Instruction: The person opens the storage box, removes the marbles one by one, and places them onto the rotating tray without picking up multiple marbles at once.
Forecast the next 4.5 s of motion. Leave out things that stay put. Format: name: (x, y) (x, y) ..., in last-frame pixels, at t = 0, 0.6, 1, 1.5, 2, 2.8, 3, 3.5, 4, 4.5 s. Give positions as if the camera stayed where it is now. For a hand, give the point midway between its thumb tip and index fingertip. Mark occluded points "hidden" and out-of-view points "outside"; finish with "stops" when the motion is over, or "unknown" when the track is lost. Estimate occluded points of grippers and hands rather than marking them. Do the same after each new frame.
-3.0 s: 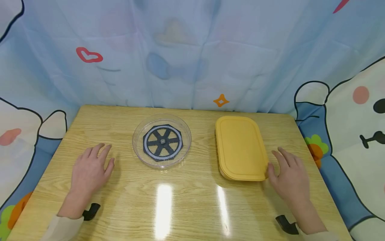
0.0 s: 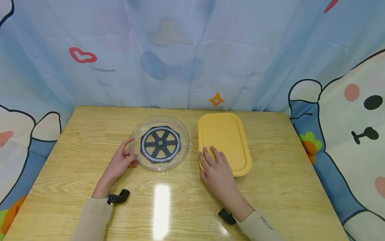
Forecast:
yellow box lid: (224, 143) (222, 144) (223, 145) (223, 143) (232, 130) (276, 137) (279, 140) (276, 146) (270, 149) (269, 150)
right hand: (211, 160) (210, 160) (210, 159) (213, 155) (241, 140) (316, 138) (318, 143) (313, 153) (307, 155) (300, 148)

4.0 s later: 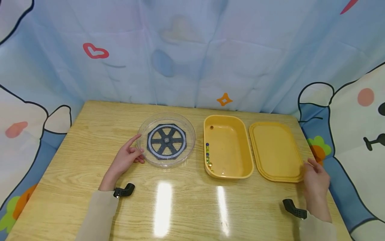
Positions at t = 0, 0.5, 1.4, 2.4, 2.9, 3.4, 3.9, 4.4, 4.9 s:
reddish-brown marble: (212, 127) (212, 127) (212, 127) (209, 129) (211, 127) (214, 123) (197, 122) (179, 126) (174, 135)
right hand: (315, 159) (308, 151) (242, 117) (218, 129) (220, 128) (222, 124) (207, 123) (189, 127) (183, 132)

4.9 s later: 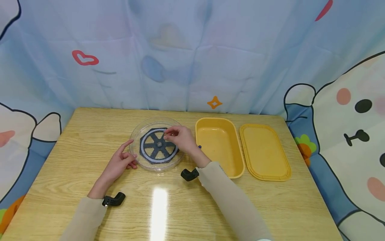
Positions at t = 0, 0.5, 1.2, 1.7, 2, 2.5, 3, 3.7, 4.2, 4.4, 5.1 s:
reddish-brown marble: (165, 137) (136, 148) stops
blue marble: (200, 147) (200, 147) (200, 147) (200, 147) (199, 146) (200, 146) (204, 140) (197, 132) (174, 142) (168, 146) (156, 167)
right hand: (176, 135) (188, 129) (214, 131) (211, 143) (210, 144) (210, 145) (215, 139) (207, 132) (186, 142) (180, 145) (191, 137)

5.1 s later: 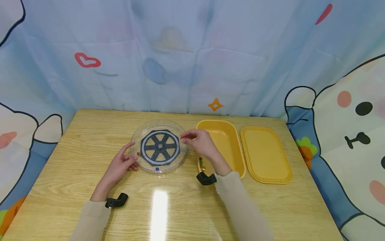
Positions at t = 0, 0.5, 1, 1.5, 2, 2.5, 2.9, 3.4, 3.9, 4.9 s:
yellow-green glass marble: (200, 152) (200, 152) (200, 152) (200, 151) (201, 151) (205, 144) (204, 141) (195, 138) (179, 139) (166, 148)
right hand: (192, 139) (210, 134) (213, 141) (210, 148) (211, 150) (214, 143) (214, 140) (205, 138) (189, 139) (177, 141)

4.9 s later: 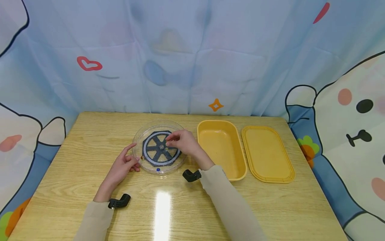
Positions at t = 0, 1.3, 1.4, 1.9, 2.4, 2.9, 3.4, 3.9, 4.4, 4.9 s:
yellow-green glass marble: (167, 148) (152, 164) stops
yellow-green glass marble: (202, 155) (202, 155) (202, 155) (202, 155) (202, 155) (203, 153) (205, 146) (204, 138) (194, 138) (177, 140)
right hand: (178, 141) (216, 138) (216, 140) (214, 151) (212, 153) (212, 153) (214, 146) (214, 138) (204, 137) (188, 139)

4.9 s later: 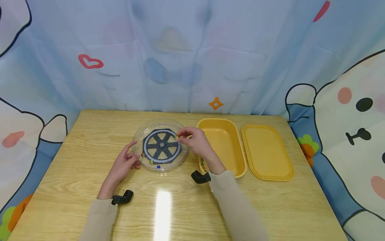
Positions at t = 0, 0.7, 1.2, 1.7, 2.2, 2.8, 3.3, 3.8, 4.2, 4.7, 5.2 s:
yellow-green glass marble: (177, 137) (163, 159) stops
blue marble: (202, 157) (202, 157) (202, 157) (202, 157) (202, 157) (202, 156) (202, 156) (202, 151) (203, 147) (202, 141) (187, 143)
right hand: (188, 137) (183, 141) (202, 136) (214, 143) (212, 154) (213, 155) (212, 154) (212, 150) (213, 147) (211, 142) (197, 143)

